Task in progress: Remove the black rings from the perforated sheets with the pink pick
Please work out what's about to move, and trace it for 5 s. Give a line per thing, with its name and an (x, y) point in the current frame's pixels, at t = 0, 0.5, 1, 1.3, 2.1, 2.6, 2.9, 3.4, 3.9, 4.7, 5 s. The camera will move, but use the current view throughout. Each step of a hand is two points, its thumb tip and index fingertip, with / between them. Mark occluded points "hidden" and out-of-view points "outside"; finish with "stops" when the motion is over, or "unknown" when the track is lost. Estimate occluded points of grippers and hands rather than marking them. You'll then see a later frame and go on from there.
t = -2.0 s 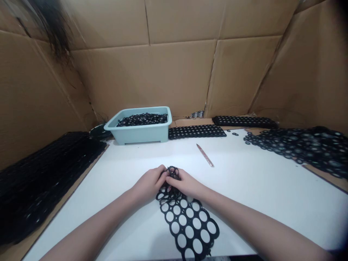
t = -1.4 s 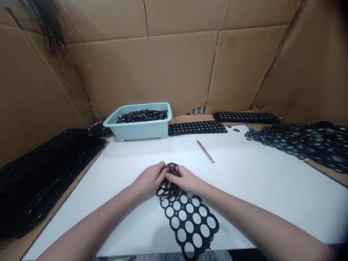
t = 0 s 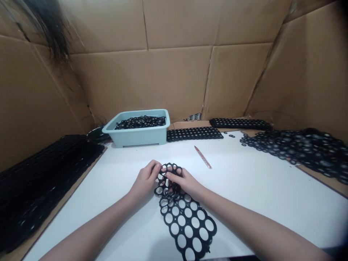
black perforated sheet: (184, 214) (185, 214) (185, 212) (186, 212) (186, 214) (187, 213) (189, 215) (189, 216) (188, 215) (189, 207) (187, 183)
bunch of small black rings: hidden (154, 170) (155, 171) (156, 173) (158, 176) (160, 176) (161, 177) (162, 177) (161, 175) (156, 173) (145, 163)
left hand: (161, 165)/(163, 171) (164, 168)/(162, 170) (165, 168)/(163, 173) (167, 171)/(162, 174) (168, 178)/(166, 176) (170, 180)/(167, 174) (170, 182)/(167, 177) (169, 181)/(169, 175) (166, 176)/(168, 176) (160, 170)/(162, 172) (148, 161)/(150, 162)
right hand: (166, 173)/(163, 177) (166, 173)/(164, 175) (167, 170)/(166, 176) (164, 176)/(167, 179) (164, 177)/(165, 181) (166, 177)/(168, 180) (168, 180)/(170, 182) (166, 178)/(167, 181) (166, 173)/(168, 179) (175, 164)/(177, 168) (188, 151)/(189, 155)

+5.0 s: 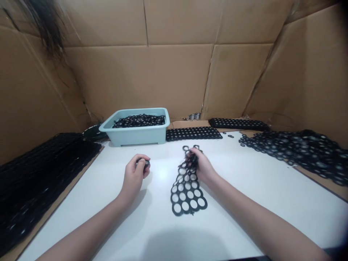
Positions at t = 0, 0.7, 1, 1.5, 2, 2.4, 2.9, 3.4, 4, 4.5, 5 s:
black perforated sheet: (188, 183) (185, 192) (184, 192) (182, 194) (182, 194) (181, 194) (180, 194) (178, 194) (178, 193) stops
bunch of small black rings: (144, 163) (150, 170) (150, 169) (150, 170) (151, 172) (151, 174) (154, 174) (158, 184) (152, 173) (153, 171) (160, 176)
left hand: (147, 161)/(150, 163) (152, 161)/(155, 167) (152, 163)/(155, 165) (152, 163)/(156, 165) (150, 162)/(158, 164) (151, 161)/(158, 165) (153, 160)/(163, 167) (164, 178)/(169, 176) (155, 162)/(160, 166) (149, 157)/(160, 161) (155, 161)/(169, 164)
right hand: (189, 151)/(189, 155) (182, 152)/(178, 159) (181, 152)/(175, 161) (180, 153)/(175, 162) (180, 154)/(174, 162) (175, 157)/(172, 166) (174, 158)/(173, 163) (171, 165)/(171, 167) (172, 162)/(171, 166) (173, 167)/(179, 153) (164, 184)/(162, 175)

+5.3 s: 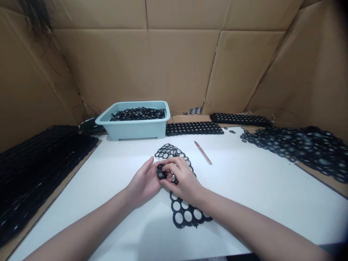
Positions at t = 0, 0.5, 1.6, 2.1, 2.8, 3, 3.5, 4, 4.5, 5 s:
bunch of small black rings: (162, 173) (165, 170) (166, 166) (166, 167) (168, 171) (167, 171) (167, 173) (167, 174) stops
left hand: (155, 157)/(171, 160) (158, 158)/(175, 162) (154, 155)/(172, 158) (153, 154)/(172, 158) (155, 156)/(175, 159) (155, 157)/(175, 159) (156, 157)/(175, 162) (156, 158)/(175, 164) (157, 159)/(175, 167) (158, 159)/(176, 168)
right hand: (164, 180)/(162, 173) (170, 165)/(170, 169) (174, 160)/(173, 161) (175, 162)/(174, 158) (169, 172)/(166, 166) (168, 173)/(165, 167) (167, 175)/(164, 169) (167, 175)/(166, 171) stops

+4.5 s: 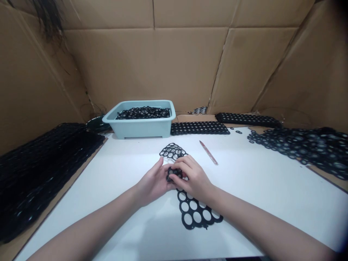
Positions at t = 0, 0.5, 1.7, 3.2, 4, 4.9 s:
left hand: (164, 157)/(182, 166) (164, 157)/(183, 166) (164, 157)/(181, 166) (166, 159)/(183, 171) (170, 161)/(181, 168) (119, 74)/(123, 81)
right hand: (173, 174)/(172, 171) (173, 175)/(173, 172) (174, 175)/(174, 169) (211, 136)/(212, 137) (244, 135)/(245, 134) (222, 139)/(221, 144)

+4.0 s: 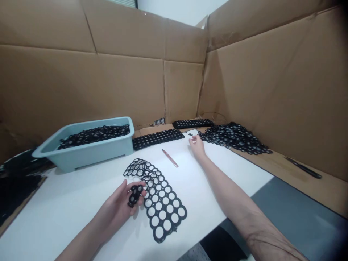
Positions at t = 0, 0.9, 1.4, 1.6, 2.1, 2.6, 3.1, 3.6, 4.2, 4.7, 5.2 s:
black perforated sheet: (160, 195) (160, 195) (160, 195) (159, 194) (157, 191) (57, 154) outside outside outside hidden hidden
left hand: (131, 182)/(143, 184) (53, 103)/(62, 109) (128, 159)/(126, 161) (138, 169)/(137, 162) (135, 166)/(140, 158) (14, 138)/(17, 120) unknown
right hand: (192, 138)/(193, 137) (178, 145)/(179, 149) (179, 145)/(179, 148) (179, 145)/(179, 148) (179, 145)/(179, 148) (178, 147)/(179, 150) (177, 148)/(178, 151) (174, 152)/(175, 154) (175, 158)/(174, 158) stops

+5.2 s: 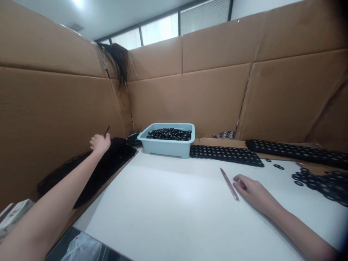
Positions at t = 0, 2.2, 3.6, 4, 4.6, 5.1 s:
stack of black perforated sheets: (87, 161) (93, 163) (86, 153) (95, 161) (93, 164) (94, 159)
right hand: (235, 184)/(235, 185) (227, 187)/(226, 184) (228, 187)/(226, 183) (230, 186)/(230, 183) stops

